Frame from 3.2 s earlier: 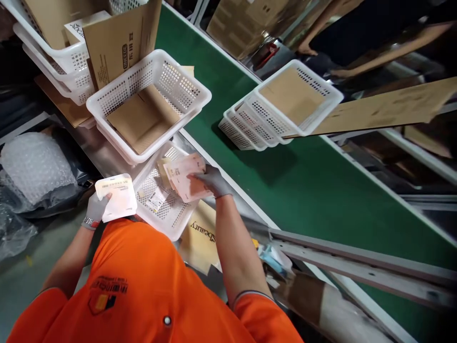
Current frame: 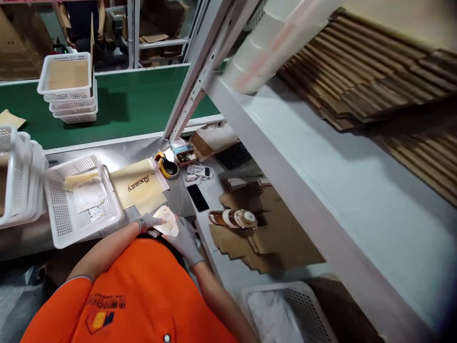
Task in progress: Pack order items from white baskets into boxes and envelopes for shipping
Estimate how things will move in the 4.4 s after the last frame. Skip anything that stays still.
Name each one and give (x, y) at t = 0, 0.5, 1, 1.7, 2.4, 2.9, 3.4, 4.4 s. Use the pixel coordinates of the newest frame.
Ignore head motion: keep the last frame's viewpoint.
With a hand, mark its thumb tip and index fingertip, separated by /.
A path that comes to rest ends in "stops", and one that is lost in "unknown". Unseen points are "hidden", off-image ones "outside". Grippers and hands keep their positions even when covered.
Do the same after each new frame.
small white and pink product packet: (166, 221) (170, 218) (165, 215) (161, 215) (156, 219) (146, 227) (146, 222) hidden
small yellow envelope with beauty logo: (139, 189) (140, 187) (138, 191) (137, 192) (148, 191) (145, 196) (141, 214) (144, 209)
left hand: (167, 219)/(162, 224) (158, 213)/(154, 210) (153, 208)/(154, 209) (153, 210)/(155, 212) (152, 211)/(151, 206) unknown
right hand: (165, 235)/(172, 215) (170, 230)/(178, 215) (165, 224)/(171, 211) (158, 223)/(164, 210) (154, 219)/(166, 201) (146, 218)/(157, 210) (157, 225)/(156, 222) (156, 208)/(154, 211)

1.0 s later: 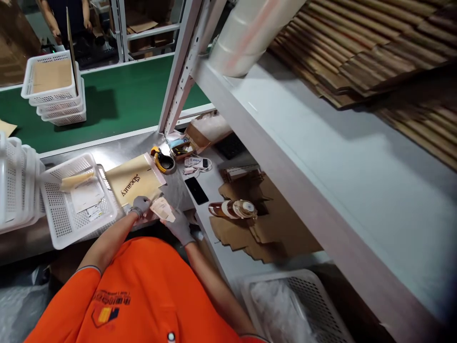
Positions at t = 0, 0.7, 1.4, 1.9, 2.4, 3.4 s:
small white and pink product packet: (163, 210) (159, 210) (153, 215) (143, 223) (142, 218) hidden
small yellow envelope with beauty logo: (134, 188) (132, 189) (143, 188) (139, 193) (134, 211) (136, 207)
right hand: (163, 219)/(168, 206) (156, 218)/(162, 205) (151, 215)/(162, 196) (142, 215)/(154, 205) (152, 221)/(153, 217) (151, 204)/(149, 207)

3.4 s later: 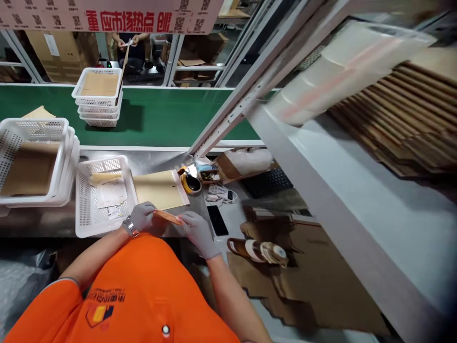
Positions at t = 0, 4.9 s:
clear pack with round beige puff: (111, 194) (149, 203)
right hand: (180, 219)/(176, 222) (145, 222)/(156, 193)

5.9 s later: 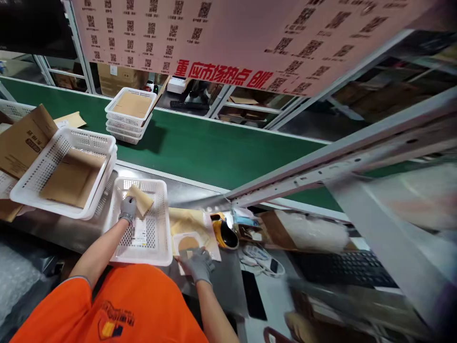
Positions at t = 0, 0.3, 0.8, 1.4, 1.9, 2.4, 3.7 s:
small plain yellow envelope: (141, 200) (157, 213) (161, 248) (149, 254) (140, 232) (161, 236) (152, 240)
left hand: (141, 194)/(138, 195) (161, 229)/(159, 232) (161, 263)/(156, 267) (149, 264)/(147, 269) (133, 244)/(131, 247) (165, 258)/(164, 262) (164, 258)/(164, 256)
right hand: (178, 255)/(201, 246) (179, 239)/(184, 224) (177, 263)/(175, 264) (181, 254)/(196, 245) (172, 258)/(200, 243) unknown

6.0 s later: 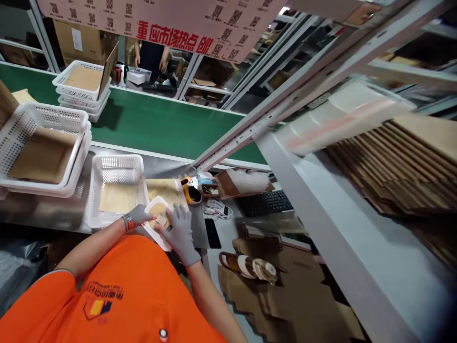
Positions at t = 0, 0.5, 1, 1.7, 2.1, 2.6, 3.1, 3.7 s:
clear pack with round beige puff: (159, 214) (163, 213) (167, 212) (160, 210) (158, 207) (169, 213) (165, 218) (160, 217)
small plain yellow envelope: (119, 198) (119, 198) (117, 196) (118, 196) (123, 195) (141, 201) (141, 198) (143, 197)
left hand: (157, 217)/(155, 217) (161, 215)/(158, 214) (138, 198)/(134, 199) (138, 200)/(135, 202) (137, 204)/(137, 204) (151, 210)/(152, 214) (151, 209)/(151, 213) (156, 205)/(156, 208)
right hand: (157, 225)/(165, 211) (161, 229)/(171, 205) (169, 223)/(175, 207) (161, 222)/(166, 206) (160, 218)/(164, 203) (170, 224)/(175, 210) (167, 230)/(169, 213) (165, 229)/(164, 213)

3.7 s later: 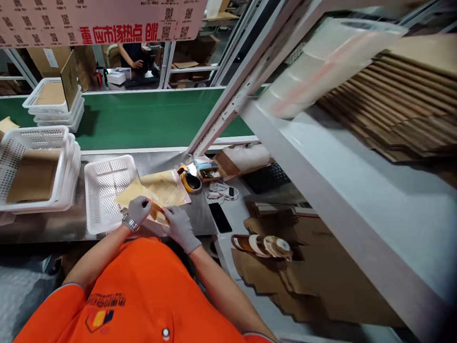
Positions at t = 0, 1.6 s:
small plain yellow envelope: (137, 197) (165, 221)
left hand: (150, 203)/(151, 206) (158, 216)/(158, 227)
right hand: (164, 225)/(161, 209) (189, 235)/(184, 240)

